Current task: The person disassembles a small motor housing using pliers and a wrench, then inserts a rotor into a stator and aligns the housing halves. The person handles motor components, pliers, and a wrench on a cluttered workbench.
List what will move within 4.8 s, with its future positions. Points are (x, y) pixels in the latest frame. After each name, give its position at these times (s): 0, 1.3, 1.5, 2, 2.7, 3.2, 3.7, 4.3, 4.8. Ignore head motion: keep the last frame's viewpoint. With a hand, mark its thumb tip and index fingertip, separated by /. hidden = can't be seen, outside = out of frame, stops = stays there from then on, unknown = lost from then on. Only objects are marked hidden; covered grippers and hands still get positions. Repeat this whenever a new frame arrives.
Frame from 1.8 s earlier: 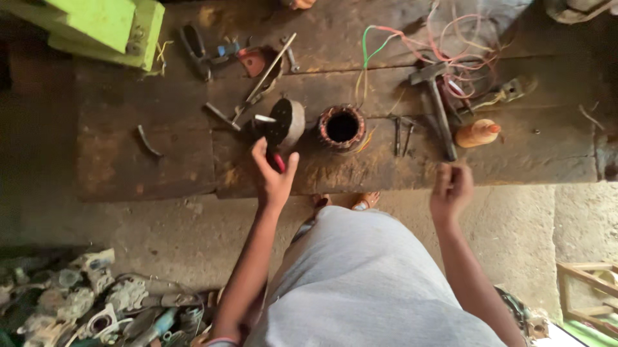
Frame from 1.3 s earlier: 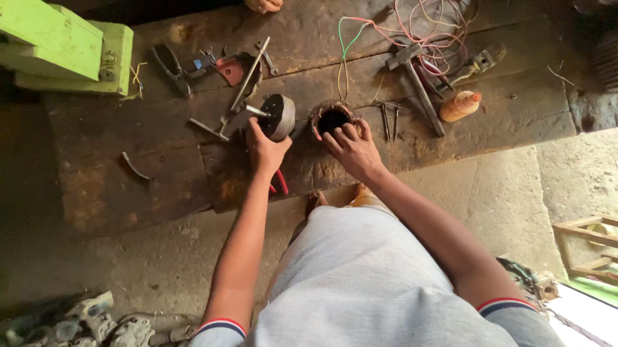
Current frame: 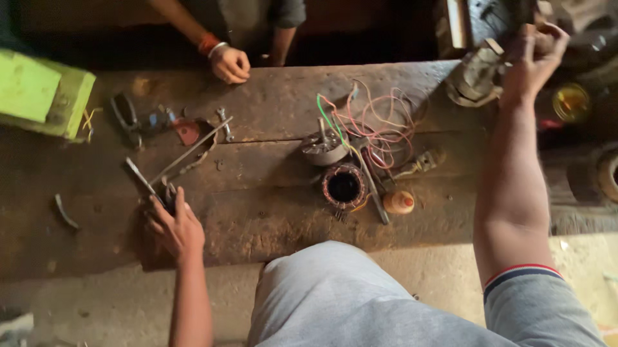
grey two-part motor housing with shaft: (477, 77) (200, 226) (187, 232) (208, 218) (212, 209) (211, 190) (209, 206) (212, 215) (214, 215)
metal ring bracket with capacitor: (517, 53) (206, 199) (201, 206) (204, 181) (204, 172) (186, 147) (180, 168) (183, 173) (185, 168)
red-handled pliers: (169, 198) (97, 250) stops
left hand: (187, 203)/(180, 186) (158, 235)/(146, 214) (168, 227)/(155, 198) (186, 193)/(193, 186) (187, 186)/(196, 187) (173, 160)/(192, 165) (167, 182)/(177, 175) (171, 186)/(182, 178) (170, 179)/(185, 178)
right hand: (531, 24)/(543, 21) (205, 204)/(206, 171) (220, 205)/(222, 180) (236, 203)/(241, 195) (250, 217)/(244, 201) (214, 235)/(234, 197) (201, 250)/(231, 192) (199, 251)/(225, 199) (201, 251)/(225, 203)

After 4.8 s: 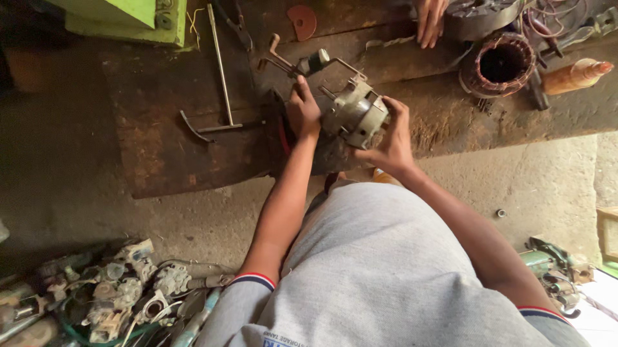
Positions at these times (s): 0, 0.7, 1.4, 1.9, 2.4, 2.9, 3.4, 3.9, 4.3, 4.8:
grey two-part motor housing with shaft: (355, 114) (409, 128) (369, 108) (374, 109) (352, 113) (350, 104) (356, 102) (361, 101) (354, 102) (352, 91)
metal ring bracket with capacitor: (307, 67) (246, 85) (216, 105) stops
left hand: (300, 78)/(305, 81) (228, 85)/(245, 98) (283, 98)/(276, 88) (340, 121)/(334, 87) (358, 113)/(322, 84) (370, 122)/(317, 86) (377, 117)/(323, 85) (381, 116)/(327, 82) (376, 118)/(320, 80) (371, 114)/(324, 67)
right hand: (352, 150)/(384, 94) (417, 153)/(435, 107) (399, 135)/(375, 99) (374, 141)/(405, 75) (389, 109)/(394, 93) (370, 80)/(372, 94) (386, 77)/(385, 76) (394, 77)/(384, 73) (385, 93)/(376, 88) (383, 83)/(384, 82)

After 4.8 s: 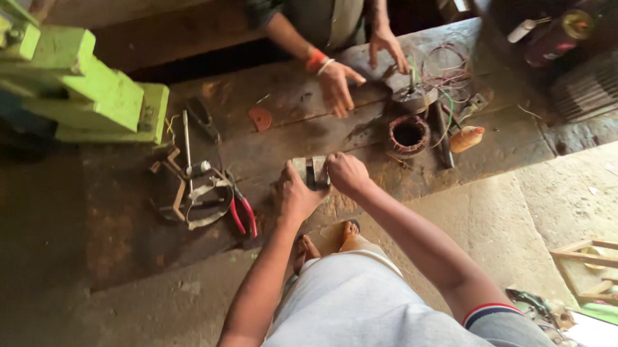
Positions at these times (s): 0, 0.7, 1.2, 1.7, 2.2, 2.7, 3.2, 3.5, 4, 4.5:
left hand: (329, 189)/(286, 160) (333, 187)/(287, 159) (334, 184)/(289, 154) (334, 185)/(293, 157) (332, 188)/(288, 160) (332, 190)/(288, 163) (333, 192)/(287, 163) (319, 174)/(288, 163) (318, 177)/(293, 160) (315, 177)/(292, 160)
right hand: (333, 165)/(334, 164) (337, 165)/(338, 167) (333, 165)/(337, 166) (335, 166)/(337, 166) (337, 168)/(335, 160) (332, 168)/(335, 170) (343, 160)/(346, 162) (341, 155)/(340, 164) (328, 159)/(329, 169) (333, 169)/(334, 165)

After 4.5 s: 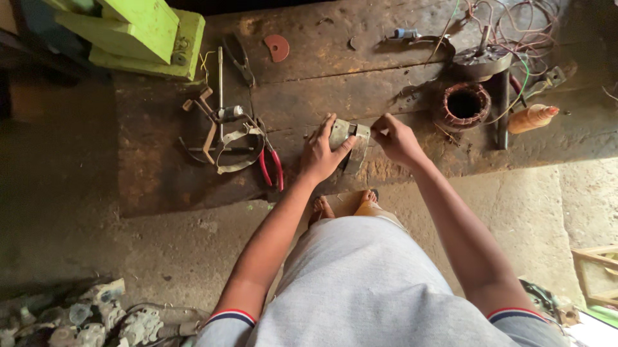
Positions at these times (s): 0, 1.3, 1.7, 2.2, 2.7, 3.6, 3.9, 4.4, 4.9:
right hand: (373, 133)/(375, 128) (372, 131)/(375, 133) (379, 127)/(382, 123) (379, 125)/(382, 124) (372, 131)/(377, 125) (376, 129)/(381, 126) (382, 127)/(380, 124) (374, 124)/(377, 127) (386, 123)/(387, 119)

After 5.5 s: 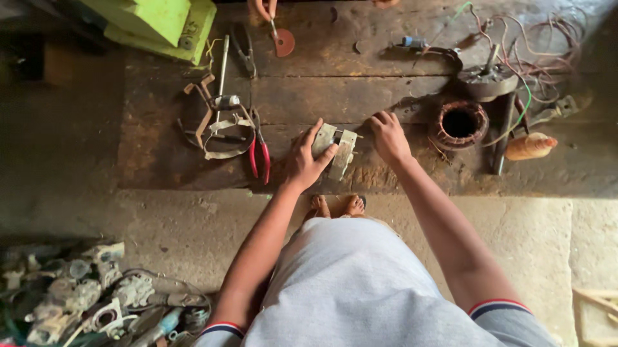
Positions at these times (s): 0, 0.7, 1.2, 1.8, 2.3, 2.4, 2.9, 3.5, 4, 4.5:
grey two-part motor housing with shaft: (334, 150) (343, 154) (346, 155) (347, 150) (343, 150) (344, 145) (340, 129) (340, 129) (345, 120) (344, 118)
left hand: (334, 146)/(318, 118) (342, 151)/(322, 123) (344, 153)/(327, 125) (346, 153)/(325, 124) (345, 148)/(319, 121) (344, 146)/(314, 116) (326, 153)/(313, 145) (332, 149)/(314, 140) (341, 130)/(320, 112) (338, 129)/(316, 111)
right hand: (379, 133)/(369, 120) (385, 139)/(391, 119) (366, 141)/(362, 116) (352, 117)/(363, 88) (375, 121)/(377, 112) (372, 138)/(368, 140) (360, 148)/(361, 153) (360, 154)/(360, 154) (359, 145)/(354, 151) (359, 138)/(357, 145)

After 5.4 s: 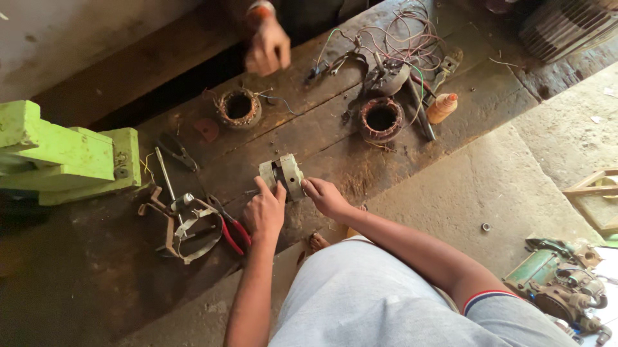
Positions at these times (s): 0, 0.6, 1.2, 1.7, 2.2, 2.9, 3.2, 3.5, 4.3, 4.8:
grey two-part motor housing with shaft: (282, 178) (283, 180) (280, 183) (274, 186) (270, 184) (267, 185) (268, 179) (274, 178) (269, 186) (268, 185)
small steel wrench: (339, 65) (339, 65) (339, 65) (339, 65) (324, 72) (306, 80) (305, 73) (315, 133) (310, 185) (296, 192)
left hand: (280, 184)/(257, 180) (283, 186)/(258, 182) (288, 195)/(260, 188) (279, 199)/(249, 185) (263, 203)/(236, 185) (256, 203)/(230, 186) (261, 195)/(237, 196) (269, 195)/(247, 202) (277, 190)/(243, 170) (279, 190)/(243, 170)
right hand: (304, 183)/(307, 190) (304, 191)/(312, 195) (308, 198)/(312, 195) (329, 82)/(330, 77) (312, 88)/(315, 89) (306, 92)/(306, 89) (302, 81)/(305, 77) (316, 137)/(314, 141) (311, 188)/(305, 185) (297, 196)/(295, 191)

